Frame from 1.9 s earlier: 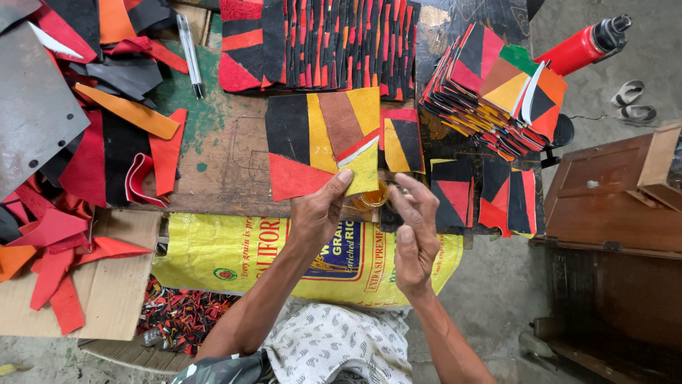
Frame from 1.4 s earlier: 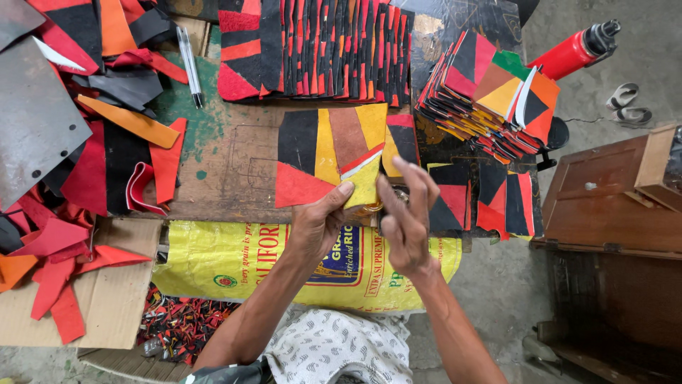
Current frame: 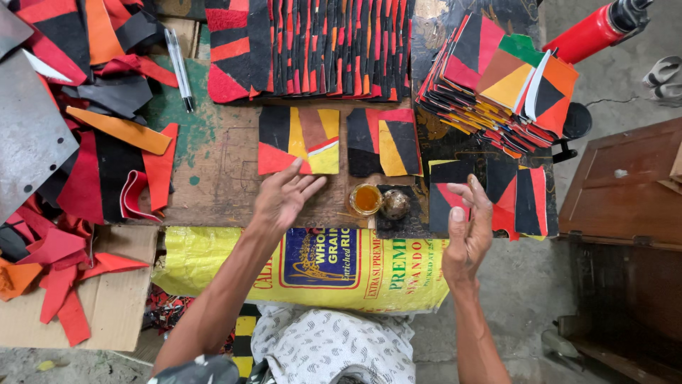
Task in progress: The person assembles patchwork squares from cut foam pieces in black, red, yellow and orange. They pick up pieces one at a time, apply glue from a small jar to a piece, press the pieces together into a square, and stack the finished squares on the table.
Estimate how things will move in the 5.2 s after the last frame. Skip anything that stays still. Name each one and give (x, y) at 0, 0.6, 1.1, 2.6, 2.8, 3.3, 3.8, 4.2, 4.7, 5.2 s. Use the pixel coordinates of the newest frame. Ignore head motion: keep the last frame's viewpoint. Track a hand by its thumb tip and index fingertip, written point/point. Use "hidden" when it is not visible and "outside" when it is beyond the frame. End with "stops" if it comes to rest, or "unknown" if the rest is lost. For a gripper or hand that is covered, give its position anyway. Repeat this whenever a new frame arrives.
white tapered strip: (535, 86) (535, 86) (507, 87) (329, 216) (325, 217) (347, 217) (374, 218) (375, 218) (370, 198) (376, 199)
left hand: (297, 165)/(297, 169) (467, 98)/(483, 81) (482, 133)/(488, 131) (325, 204)/(325, 177) (322, 207)/(321, 186) (346, 211)/(347, 181) (373, 223)/(377, 177) (377, 223)/(381, 176) (369, 202)/(373, 162) (377, 214)/(379, 164)
right hand: (457, 210)/(471, 180) (552, 153)/(586, 125) (524, 137)/(544, 101) (398, 224)/(378, 205) (408, 220)/(385, 204) (409, 220)/(388, 209) (393, 207)/(396, 171) (394, 211)/(396, 175) (403, 233)/(399, 196) (395, 228)/(395, 182)

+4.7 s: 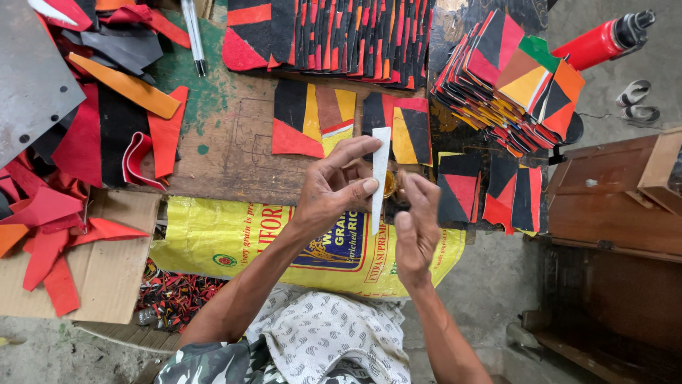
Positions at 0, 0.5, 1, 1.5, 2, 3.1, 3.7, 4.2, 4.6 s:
white tapered strip: (379, 177) (386, 178) (383, 165) (378, 149) (375, 149) (383, 165) (386, 197) (344, 169) (332, 150)
left hand: (373, 183)/(379, 144) (381, 196)/(386, 147) (380, 183)/(380, 133) (380, 177)/(371, 115) (375, 171)/(366, 115) (376, 185)/(379, 130) (372, 219)/(394, 161) (341, 167)/(334, 137) (322, 153)/(304, 117)
right hand: (406, 217)/(404, 180) (398, 210)/(401, 166) (393, 213)/(393, 171) (390, 216)/(391, 180) (395, 233)/(385, 195) (403, 213)/(392, 173) (417, 174)/(414, 139) (404, 205)/(387, 192) (403, 198)/(387, 190)

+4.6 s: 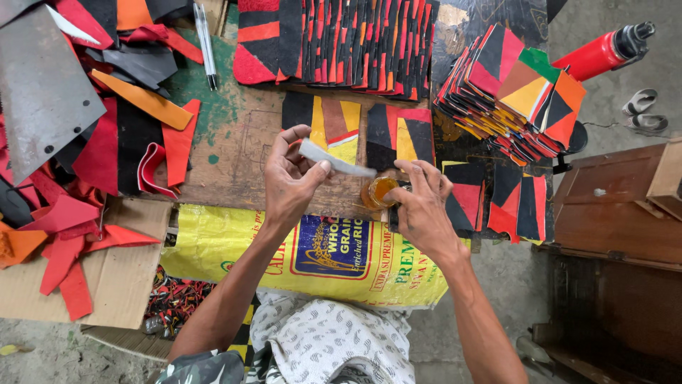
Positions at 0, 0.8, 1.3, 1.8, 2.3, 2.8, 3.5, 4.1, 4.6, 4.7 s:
white tapered strip: (336, 161) (391, 177) (387, 192) (393, 196) (393, 196) (392, 190) (393, 185) (392, 183) (391, 179) (391, 177)
left hand: (326, 164)/(309, 129) (377, 197)/(370, 177) (380, 213)/(391, 170) (385, 219)/(398, 175) (384, 218)/(398, 175) (383, 215)/(395, 169) (386, 208)/(398, 163) (386, 205)/(396, 157) (385, 198)/(396, 151) (386, 198)/(393, 151)
right hand: (405, 207)/(390, 200) (398, 173)/(445, 141) (408, 191)/(418, 157) (413, 191)/(421, 153) (412, 195)/(419, 158) (418, 205)/(430, 166) (402, 215)/(406, 175) (400, 215)/(401, 176) (399, 219)/(400, 177) (395, 225)/(394, 187)

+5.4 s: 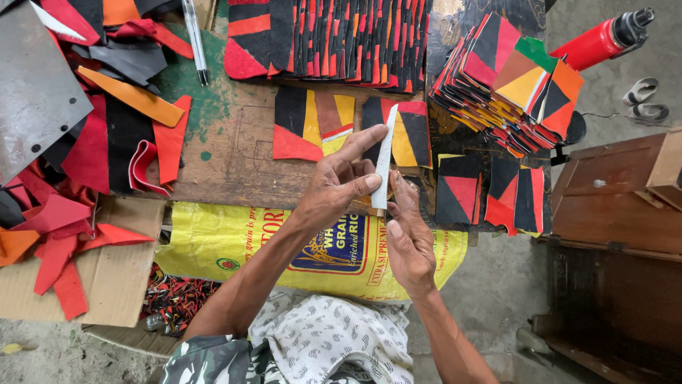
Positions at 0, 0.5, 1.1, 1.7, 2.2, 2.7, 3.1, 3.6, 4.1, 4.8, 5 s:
white tapered strip: (384, 158) (384, 154) (386, 158) (381, 158) (375, 190) (343, 136) stops
left hand: (381, 181)/(385, 131) (381, 177)/(382, 126) (380, 179)/(384, 130) (372, 178)/(377, 130) (359, 216)/(381, 162) (341, 148)/(344, 117) (341, 151)/(355, 127) (338, 154)/(336, 125) (334, 155)/(332, 125) (341, 115)/(331, 117) (342, 114)/(332, 116)
right hand: (393, 227)/(395, 180) (394, 231)/(390, 188) (403, 222)/(398, 179) (394, 231)/(385, 195) (439, 151)/(437, 118) (386, 142)/(392, 87) (375, 145)/(374, 87) (370, 144)/(366, 87) (347, 154)/(360, 85) (346, 155)/(357, 85) (354, 143)/(365, 81)

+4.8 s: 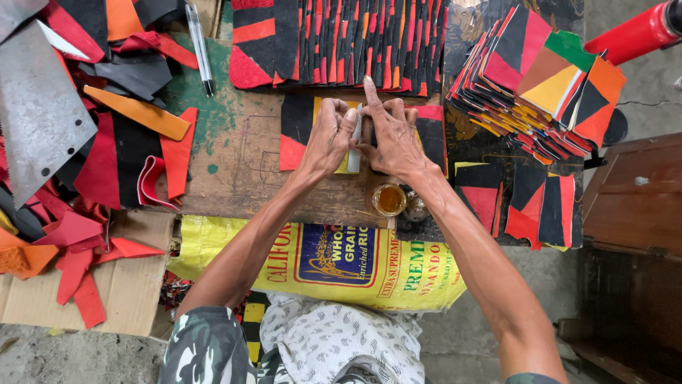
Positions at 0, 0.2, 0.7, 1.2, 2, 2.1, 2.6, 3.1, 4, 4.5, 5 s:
white tapered strip: (355, 141) (356, 140) (368, 134) stops
orange, black and red patchwork piece: (597, 101) (597, 101) (597, 101) (597, 101) (590, 103) (595, 102) outside (520, 110) (347, 175) (354, 186) (371, 195)
left hand: (355, 111)/(346, 112) (356, 109)/(347, 111) (370, 119)/(367, 110) (527, 90)/(514, 46) (570, 67)/(546, 48) (572, 67)/(548, 50) (573, 87)/(562, 69) (498, 130)/(504, 102) (358, 177)/(354, 138) (361, 189)/(364, 152) (381, 198)/(384, 156)
right hand: (361, 151)/(372, 79) (369, 139)/(380, 75) (474, 178)/(493, 157) (555, 144)/(627, 90) (571, 126)/(624, 81) (577, 126)/(634, 83) outside (521, 159)/(593, 148) (425, 211)/(405, 196) (431, 210)/(407, 201) (428, 197)/(429, 174)

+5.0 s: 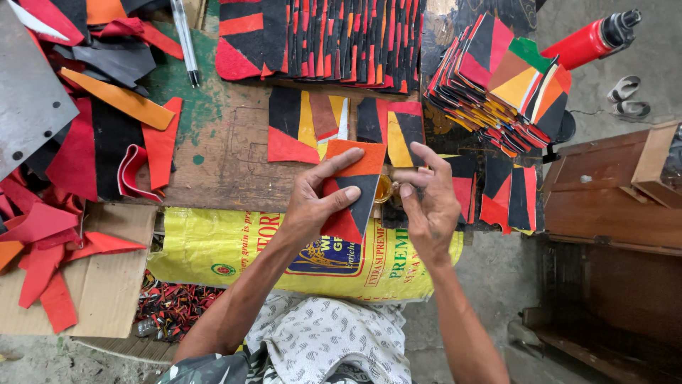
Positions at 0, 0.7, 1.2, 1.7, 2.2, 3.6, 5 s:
orange, black and red patchwork piece: (351, 187) (364, 189) (362, 185) (356, 175) (369, 170) (352, 151) (317, 129)
left hand: (359, 194)/(360, 153) (370, 197)/(372, 156) (368, 191)/(369, 150) (366, 178)/(366, 145) (377, 197)/(378, 148) (370, 177)/(358, 125) (323, 141)/(313, 105)
right hand: (403, 192)/(403, 170) (397, 188)/(402, 156) (393, 192)/(395, 162) (417, 214)/(404, 195) (398, 199)/(405, 156) (394, 225)/(392, 201) (473, 201)/(503, 166)

